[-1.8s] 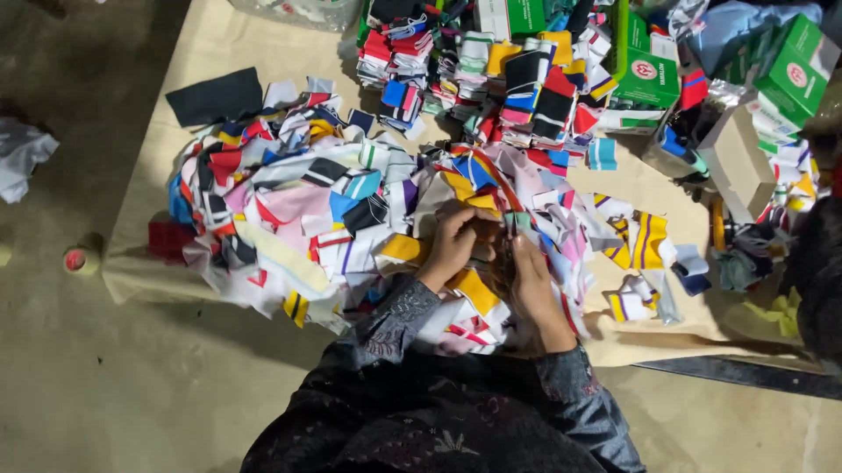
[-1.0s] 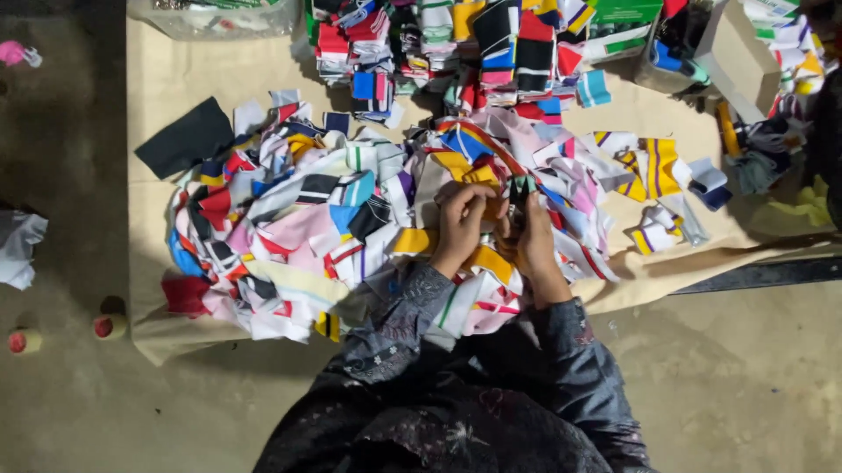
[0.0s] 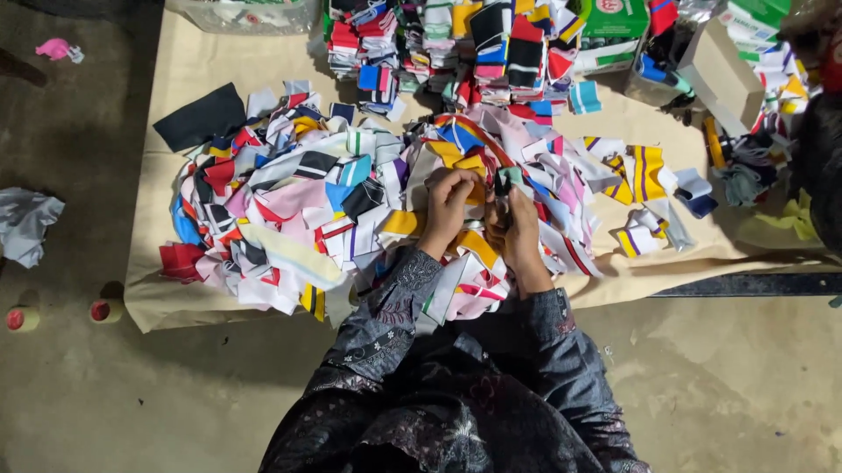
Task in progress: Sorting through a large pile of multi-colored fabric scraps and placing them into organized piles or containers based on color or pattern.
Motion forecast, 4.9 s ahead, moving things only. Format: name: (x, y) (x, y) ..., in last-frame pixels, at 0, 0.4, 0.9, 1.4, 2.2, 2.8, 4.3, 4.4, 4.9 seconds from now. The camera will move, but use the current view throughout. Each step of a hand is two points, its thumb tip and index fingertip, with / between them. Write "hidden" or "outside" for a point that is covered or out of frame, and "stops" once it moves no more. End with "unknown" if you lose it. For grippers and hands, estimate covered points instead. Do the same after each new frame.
small thread snips with mint green grip: (503, 185) (505, 180) (508, 185) (503, 183) (497, 184) (512, 180) (516, 177) stops
yellow fabric strip: (474, 187) (474, 184) (479, 188) (473, 184) (474, 175) (484, 163) (491, 141) (498, 144) (497, 152)
left hand: (471, 179)/(480, 182) (471, 180)/(480, 184) (478, 182)/(489, 185) (468, 175)/(472, 172) (467, 166)/(471, 164) (482, 154)/(488, 143) (503, 150)/(502, 129) (511, 152)/(510, 136) (512, 161)/(516, 151)
right hand: (518, 185)/(490, 194) (507, 193)/(496, 196) (520, 195)/(489, 194) (515, 186)/(486, 200) (503, 185)/(484, 198) (516, 182)/(497, 192) (525, 183)/(507, 176) (523, 183)/(512, 174) (529, 186)/(517, 180)

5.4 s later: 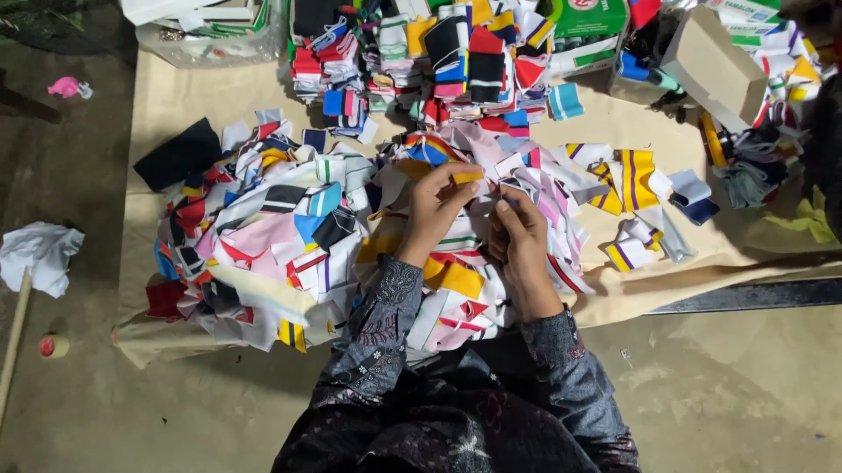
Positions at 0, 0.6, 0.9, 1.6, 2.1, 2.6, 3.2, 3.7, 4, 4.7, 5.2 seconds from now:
small thread snips with mint green grip: (496, 194) (479, 201) (477, 203) (479, 208) (481, 206) (480, 205) (483, 204) (485, 203) (487, 201) (474, 199) (459, 195)
yellow fabric strip: (467, 176) (453, 183) (455, 186) (457, 190) (462, 192) (460, 192) (462, 195) (465, 196) (465, 192) (454, 186) (436, 184)
left hand: (479, 184)/(480, 166) (467, 190)/(466, 172) (469, 198)/(467, 173) (472, 198)/(470, 173) (475, 203)/(475, 177) (473, 204)/(476, 179) (477, 205)/(480, 180) (476, 207)/(482, 184) (476, 195)/(480, 179) (458, 177)/(464, 165) (442, 184)/(443, 167)
right hand: (501, 205)/(494, 192) (484, 213)/(479, 203) (480, 215)/(475, 204) (479, 214)/(474, 206) (481, 215)/(476, 207) (480, 214)/(477, 207) (485, 211)/(481, 207) (486, 209)/(481, 209) (485, 206)/(481, 209) (469, 208)/(462, 214) (458, 200)/(453, 204)

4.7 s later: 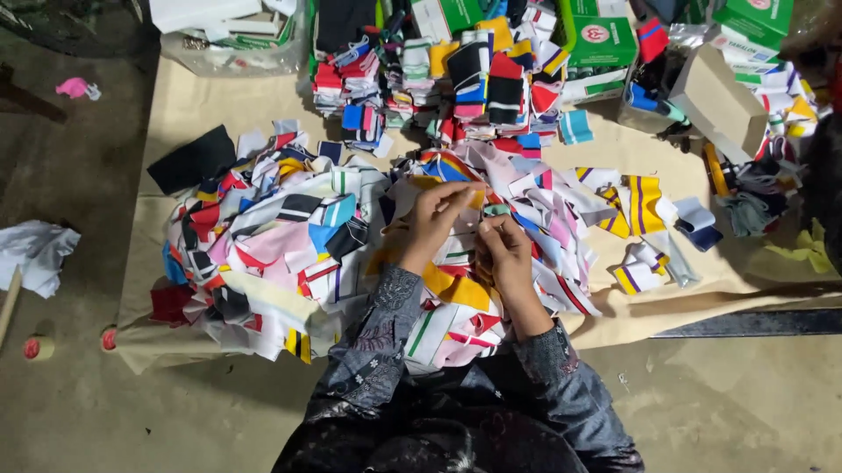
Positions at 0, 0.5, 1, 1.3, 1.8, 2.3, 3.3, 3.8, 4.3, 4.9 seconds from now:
small thread snips with mint green grip: (492, 213) (476, 208) stops
yellow fabric strip: (475, 198) (456, 196) (453, 193) (458, 194) (458, 199) stops
left hand: (480, 190)/(486, 179) (462, 196)/(463, 180) (466, 197)/(465, 176) (475, 199)/(474, 177) (471, 205)/(469, 182) (470, 206)/(470, 179) (476, 208)/(476, 184) stops
right hand: (486, 221)/(479, 227) (474, 213)/(469, 216) (469, 212)/(466, 213) (472, 211)/(471, 214) stops

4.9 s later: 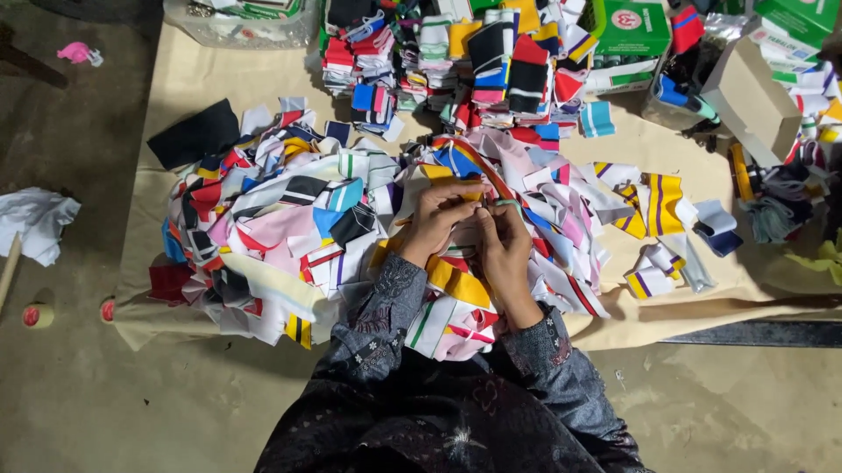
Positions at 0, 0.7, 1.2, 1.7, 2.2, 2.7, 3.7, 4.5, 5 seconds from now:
small thread snips with mint green grip: (492, 205) (495, 206) (494, 205) (494, 204) (517, 167) (494, 182) (474, 168) stops
yellow fabric strip: (471, 196) (472, 197) (470, 199) (471, 198) (467, 156) (475, 152) (451, 148) (453, 149) (461, 160)
left hand: (486, 205)/(489, 178) (486, 206)/(487, 177) (485, 212)/(489, 181) (484, 207)/(489, 180) (472, 165)/(477, 139) (479, 146)/(485, 130) (463, 151)/(466, 132) (467, 155)/(469, 133) (475, 165)/(472, 138)
right hand: (486, 208)/(485, 212) (487, 211)/(485, 211) (484, 211)/(484, 212) (486, 211)/(485, 213) (513, 173)/(507, 178) (494, 180)/(488, 180) (474, 170)/(473, 172) stops

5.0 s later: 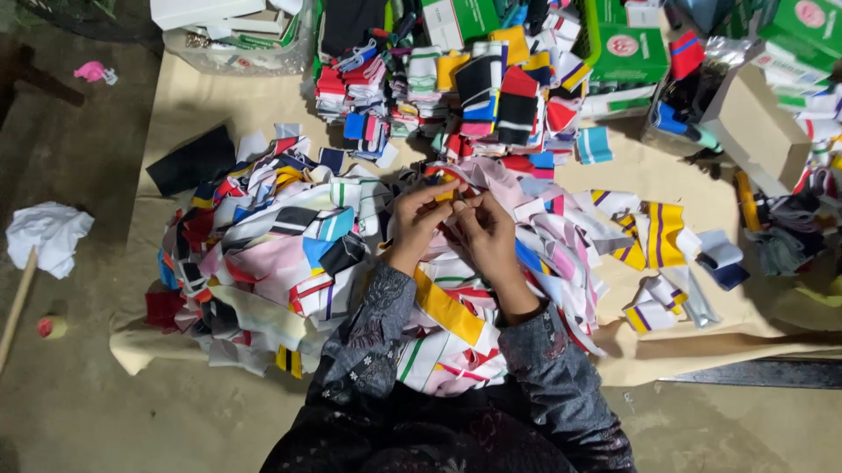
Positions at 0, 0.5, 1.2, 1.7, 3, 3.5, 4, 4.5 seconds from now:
yellow fabric strip: (445, 194) (440, 189) (436, 191) (451, 178) (433, 189) stops
left hand: (459, 200)/(456, 173) (452, 197)/(448, 171) (449, 202)/(445, 172) (450, 177)/(458, 163) (449, 197)/(450, 172) (452, 200)/(452, 172) (453, 205)/(455, 172) (450, 192)/(454, 174)

